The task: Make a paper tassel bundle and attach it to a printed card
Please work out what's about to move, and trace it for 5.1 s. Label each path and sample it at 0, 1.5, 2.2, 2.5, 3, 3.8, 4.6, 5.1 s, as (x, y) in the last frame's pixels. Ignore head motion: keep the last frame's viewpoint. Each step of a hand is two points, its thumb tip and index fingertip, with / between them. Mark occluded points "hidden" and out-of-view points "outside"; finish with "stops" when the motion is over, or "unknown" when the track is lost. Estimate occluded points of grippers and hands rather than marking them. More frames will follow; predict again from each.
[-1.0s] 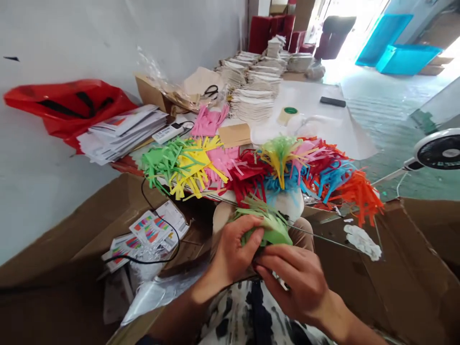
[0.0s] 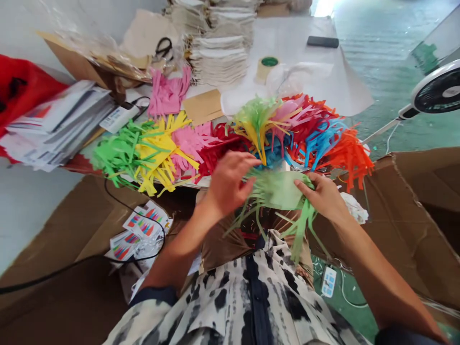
light green paper tassel: (279, 190) (285, 190) (282, 189) (282, 189) (297, 190) (279, 188) stops
left hand: (258, 183)/(263, 167) (273, 200)/(275, 197) (268, 183)/(260, 184) (268, 182)/(262, 183) (283, 206)/(288, 196) (261, 188)/(257, 188) (273, 192)/(270, 194) (268, 185)/(263, 186)
right hand: (296, 181)/(307, 190) (302, 200)/(296, 200) (298, 188)/(303, 193) (297, 186)/(305, 192) (318, 181)/(321, 179) (297, 201)/(296, 201) (298, 192)/(298, 194) (297, 186)/(302, 192)

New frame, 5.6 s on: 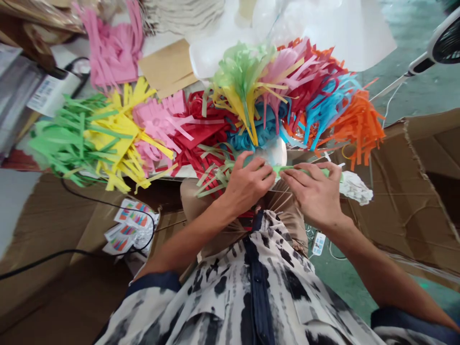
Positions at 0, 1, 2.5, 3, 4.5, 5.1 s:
right hand: (295, 178)/(282, 175) (289, 173)/(289, 171) (290, 180)/(285, 177) (293, 173)/(291, 173) (290, 174)/(281, 176) (301, 180)/(297, 178)

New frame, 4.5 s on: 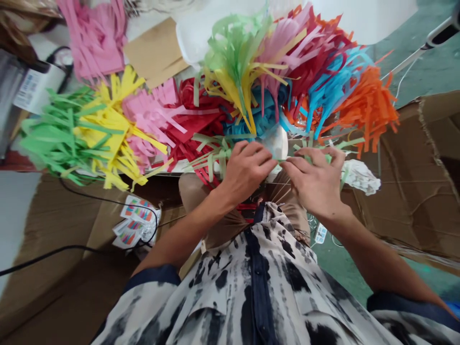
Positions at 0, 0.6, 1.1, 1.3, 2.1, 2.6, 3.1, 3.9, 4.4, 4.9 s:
light green paper tassel: (280, 162) (288, 162) (280, 159) (280, 160) (279, 166) (274, 181) (269, 206) (259, 212) (254, 214) (233, 193)
left hand: (271, 161)/(275, 160) (275, 162)/(275, 166) (269, 159)/(264, 159) (264, 156)/(260, 157) (261, 176)/(270, 167) (266, 189)/(270, 184) (271, 191)/(273, 184) (274, 199)/(264, 197) (279, 193)/(270, 180) (244, 173)/(241, 174)
right hand: (291, 165)/(282, 167) (302, 171)/(299, 169) (293, 161)/(294, 163) (299, 160)/(299, 162) (292, 173)/(282, 169) (279, 190)/(266, 187) (286, 188)/(278, 185) (273, 188)/(273, 191) (277, 178)/(277, 187) (180, 2)/(183, 14)

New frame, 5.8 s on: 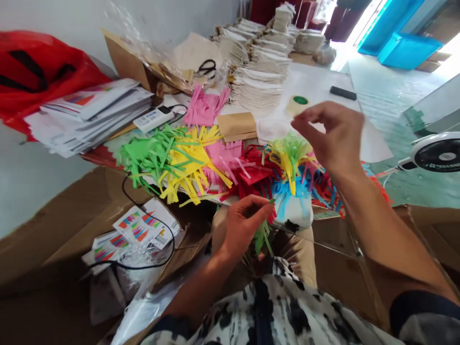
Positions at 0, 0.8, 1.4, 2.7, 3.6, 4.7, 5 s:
light green paper tassel: (262, 235) (283, 230) (286, 235) (289, 236) (289, 230) (303, 243) (284, 138)
left hand: (276, 207)/(270, 209) (332, 240)/(322, 240) (331, 243)/(326, 244) (334, 244)/(332, 242) (331, 237)/(320, 223) (312, 249)/(302, 258) (241, 153)/(238, 134)
right hand: (289, 128)/(291, 126) (328, 235)/(338, 235) (326, 238)/(332, 232) (332, 237)/(336, 233) (330, 237)/(329, 234) (347, 218)/(341, 215) (351, 157)/(342, 150)

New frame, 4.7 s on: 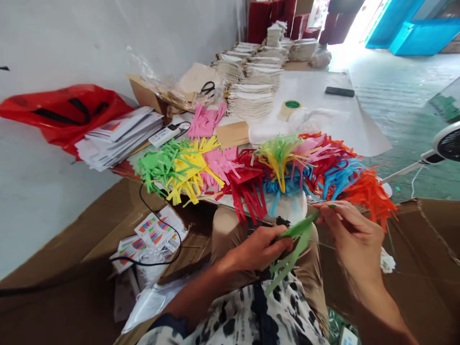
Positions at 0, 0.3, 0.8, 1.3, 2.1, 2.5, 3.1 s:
light green paper tassel: (295, 240) (268, 140) (252, 156) stops
clear plastic bag of white ribbons: (158, 297) (158, 297) (158, 297) (158, 297) (156, 307) (157, 313) (158, 313)
left hand: (292, 240)/(286, 250) (224, 155)/(220, 140) (236, 214)/(245, 214) (229, 263)/(232, 269) (178, 297)/(172, 293) (172, 305)/(170, 298) (175, 302)/(172, 296)
right hand: (320, 207)/(316, 205) (305, 148)/(298, 144) (267, 205)/(257, 202) outside (172, 299)/(175, 289) (176, 302)/(181, 298) (184, 299)/(185, 301)

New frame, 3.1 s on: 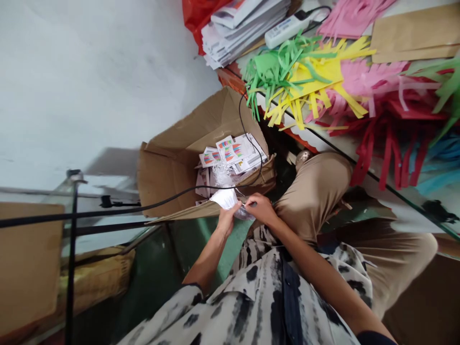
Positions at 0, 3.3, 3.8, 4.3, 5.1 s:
clear plastic bag of white ribbons: (230, 201) (242, 199) stops
white ribbon: (244, 204) (262, 218) (251, 217) (327, 253) outside
left hand: (241, 203)/(238, 198) (218, 178)/(217, 177) (147, 141)/(152, 146) (294, 231)/(293, 241) (430, 285)/(425, 289)

